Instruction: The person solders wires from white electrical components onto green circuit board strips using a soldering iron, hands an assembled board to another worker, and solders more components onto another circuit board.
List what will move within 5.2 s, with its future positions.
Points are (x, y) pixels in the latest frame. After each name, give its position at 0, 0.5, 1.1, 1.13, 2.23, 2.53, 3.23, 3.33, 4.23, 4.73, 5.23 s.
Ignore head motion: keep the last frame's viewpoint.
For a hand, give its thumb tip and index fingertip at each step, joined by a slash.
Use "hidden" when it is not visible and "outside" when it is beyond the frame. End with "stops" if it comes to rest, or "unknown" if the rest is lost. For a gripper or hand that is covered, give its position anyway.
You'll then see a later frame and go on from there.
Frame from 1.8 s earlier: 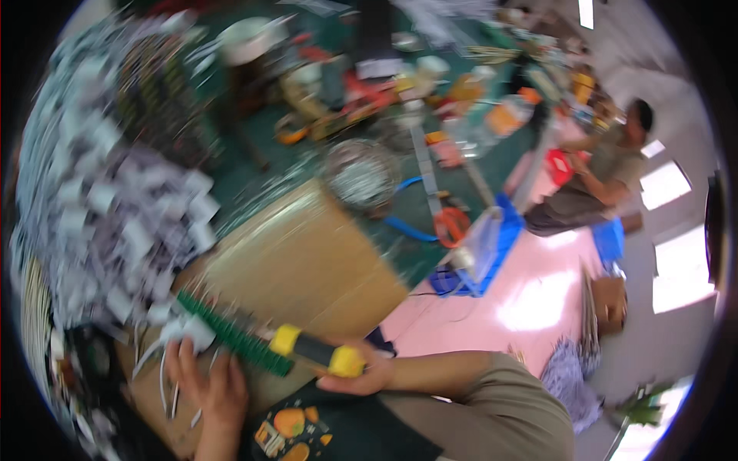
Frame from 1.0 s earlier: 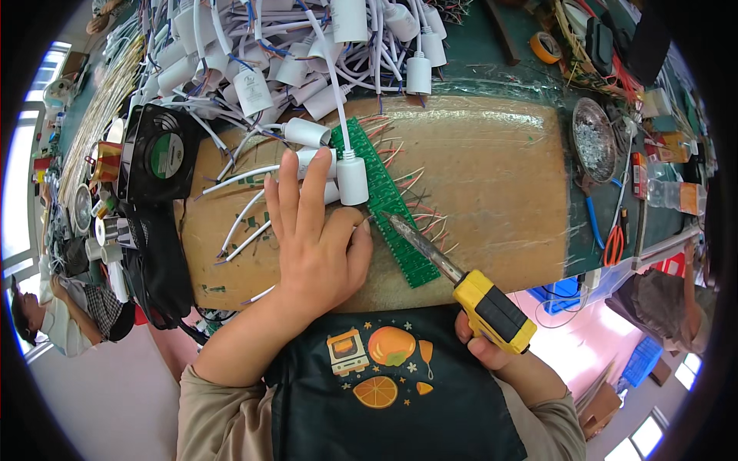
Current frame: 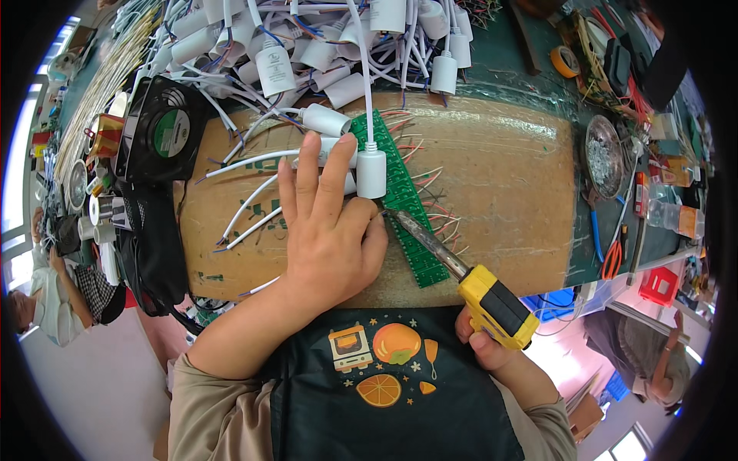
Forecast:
yellow soldering gun: (484, 294) (491, 297) (486, 297) (486, 297) (544, 253) (541, 251) (546, 248) (547, 247) (557, 257) (505, 309) (498, 311)
white lamp socket with cable: hidden hidden hidden hidden (361, 230) (356, 232) (401, 188) stops
white lamp socket with cable: (432, 18) (432, 18) (432, 18) (432, 18) (432, 18) (432, 18) (432, 18) (433, 5) (358, 234) (360, 233) (373, 237)
left hand: (366, 219)/(363, 212) (365, 219)/(364, 212) (366, 221)/(363, 215) (366, 221)/(363, 215) (357, 233)/(363, 207) (346, 250)/(355, 219) (451, 107)/(485, 90) (452, 62)/(477, 48) (373, 254)/(391, 241) (378, 244)/(387, 229) (386, 246)/(395, 231)
right hand: (461, 338)/(463, 330) (467, 338)/(467, 330) (464, 337)/(466, 332) (463, 337)/(466, 333) (522, 309)/(516, 249) (524, 307)/(513, 246) (524, 299)/(514, 251) (526, 296)/(515, 246) (536, 308)/(522, 244) (478, 348)/(474, 333) (475, 348)/(474, 345)

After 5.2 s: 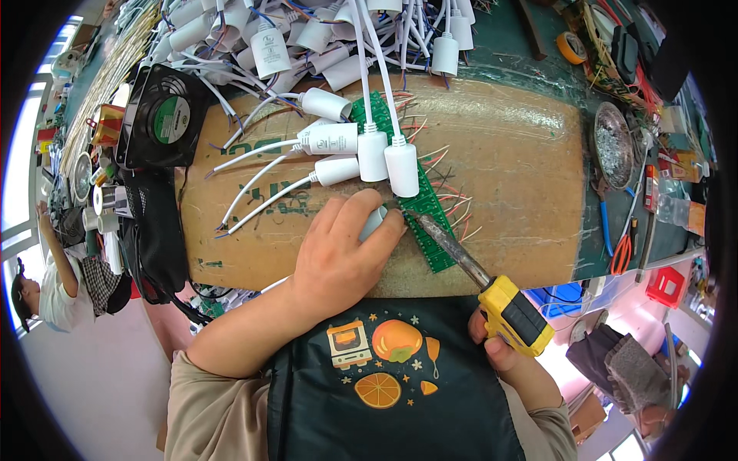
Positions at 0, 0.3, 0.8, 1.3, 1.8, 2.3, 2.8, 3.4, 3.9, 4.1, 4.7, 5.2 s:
yellow soldering gun: (504, 303) (504, 299) (508, 303) (505, 304) (503, 302) (516, 303) (539, 284) (542, 260) (549, 250) stops
white lamp socket with cable: (374, 222) (373, 222) (374, 224) (377, 226) (378, 228) (377, 228) (377, 227) (370, 207) stops
white lamp socket with cable: (270, 53) (270, 53) (270, 53) (270, 53) (270, 53) (270, 53) (270, 53) (270, 53) (269, 46) (224, 95) (347, 255) (360, 246)
left hand: (388, 232)/(396, 216) (388, 231)/(397, 215) (388, 231)/(396, 217) (381, 235)/(398, 216) (380, 238)/(398, 217) (379, 238)/(398, 218) (376, 240)/(399, 218) (370, 234)/(394, 212) (257, 90)/(287, 49) (250, 109)/(225, 53) (360, 276)/(366, 259) (380, 268)/(381, 250)
right hand: (479, 342)/(478, 339) (478, 337)/(477, 335) (485, 342)/(480, 336) (477, 344)/(477, 340) (476, 341)/(475, 337) (493, 347)/(483, 322) (504, 342)/(498, 269) (510, 313)/(503, 251) (520, 297)/(513, 240) stops

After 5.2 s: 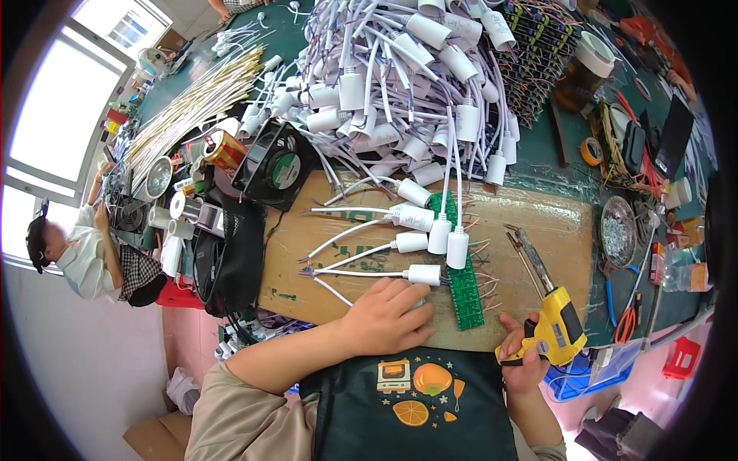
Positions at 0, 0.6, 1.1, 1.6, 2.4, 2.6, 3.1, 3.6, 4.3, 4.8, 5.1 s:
yellow soldering gun: (555, 318) (555, 318) (527, 362) (513, 375) (517, 372) (517, 372) (520, 372) (519, 369) (516, 368) (537, 359) (554, 341)
left hand: (426, 325)/(431, 310) (414, 317)/(419, 310) (433, 303)/(435, 299) (432, 300)/(432, 296) (431, 301)/(433, 298) (432, 301)/(433, 298) (431, 302)/(434, 299) (432, 302)/(436, 297) (433, 301)/(437, 295) (434, 303)/(437, 296) (436, 310)/(439, 293)

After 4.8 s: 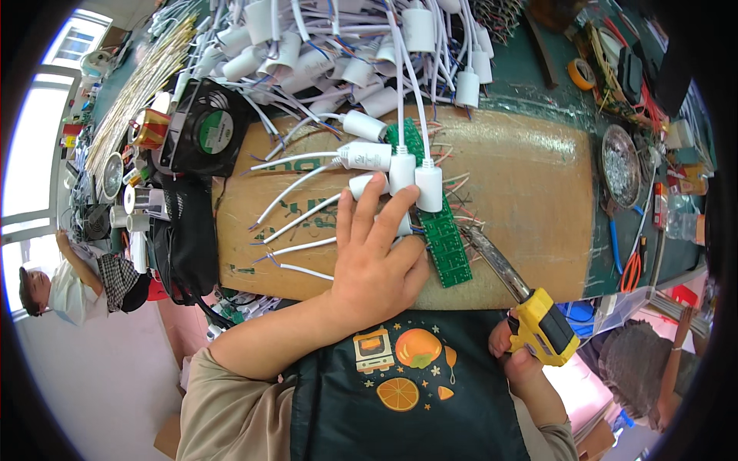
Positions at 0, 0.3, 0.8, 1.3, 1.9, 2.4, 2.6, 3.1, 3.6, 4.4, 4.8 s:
yellow soldering gun: (539, 315) (558, 294) (558, 279) (554, 275) (552, 281) (543, 319) (535, 330) (518, 339) stops
white lamp socket with cable: (262, 21) (262, 21) (262, 21) (265, 26) (28, 304) (404, 275) (405, 274) stops
left hand: (411, 256)/(412, 248) (414, 264)/(415, 244) (386, 244)/(406, 218) (275, 31)/(239, 16) unknown
right hand: (515, 361)/(505, 318) (530, 343)/(524, 282) (537, 323)/(528, 269) (531, 321)/(525, 269) (528, 329)/(522, 274) (517, 362)/(510, 320) (506, 368)/(500, 357) (491, 369)/(498, 371) (490, 367)/(496, 369) (493, 369)/(496, 369) (494, 373)/(498, 371)

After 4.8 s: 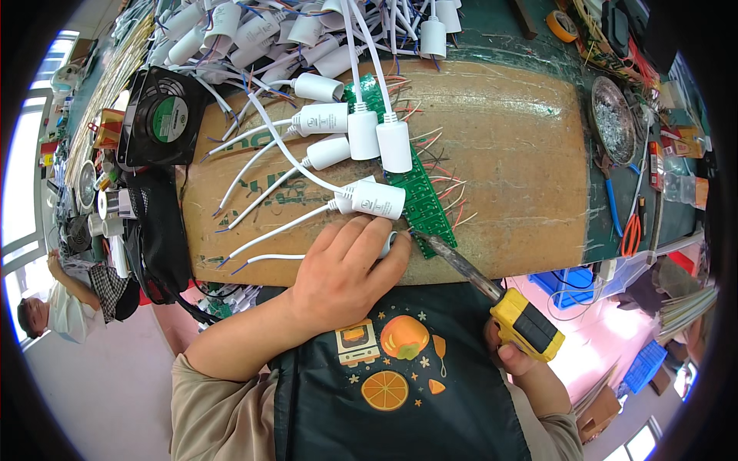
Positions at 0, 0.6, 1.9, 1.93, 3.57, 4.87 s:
yellow soldering gun: (517, 313) (537, 289) (550, 228) (550, 229) (567, 232) (520, 321)
white lamp socket with cable: (387, 244) (388, 242) (384, 227) stops
right hand: (491, 350)/(496, 347) (512, 336)/(502, 308) (528, 276)/(522, 229) (527, 275)/(520, 229) (538, 285)/(533, 223) (492, 358)/(498, 355)

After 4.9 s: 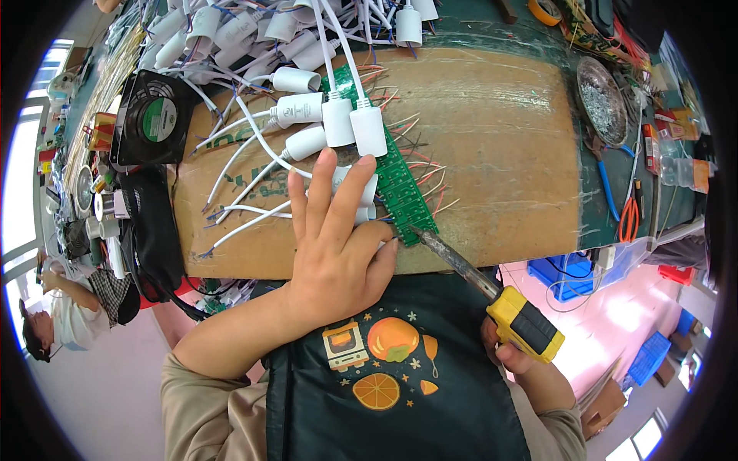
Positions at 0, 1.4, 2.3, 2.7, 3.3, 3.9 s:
yellow soldering gun: (514, 312) (522, 315) (519, 313) (519, 313) (515, 315) (567, 281)
right hand: (486, 351)/(493, 348) (496, 355)/(494, 340) (490, 351)/(493, 342) (489, 349)/(493, 343) (483, 350)/(496, 346) (545, 332)/(527, 278)

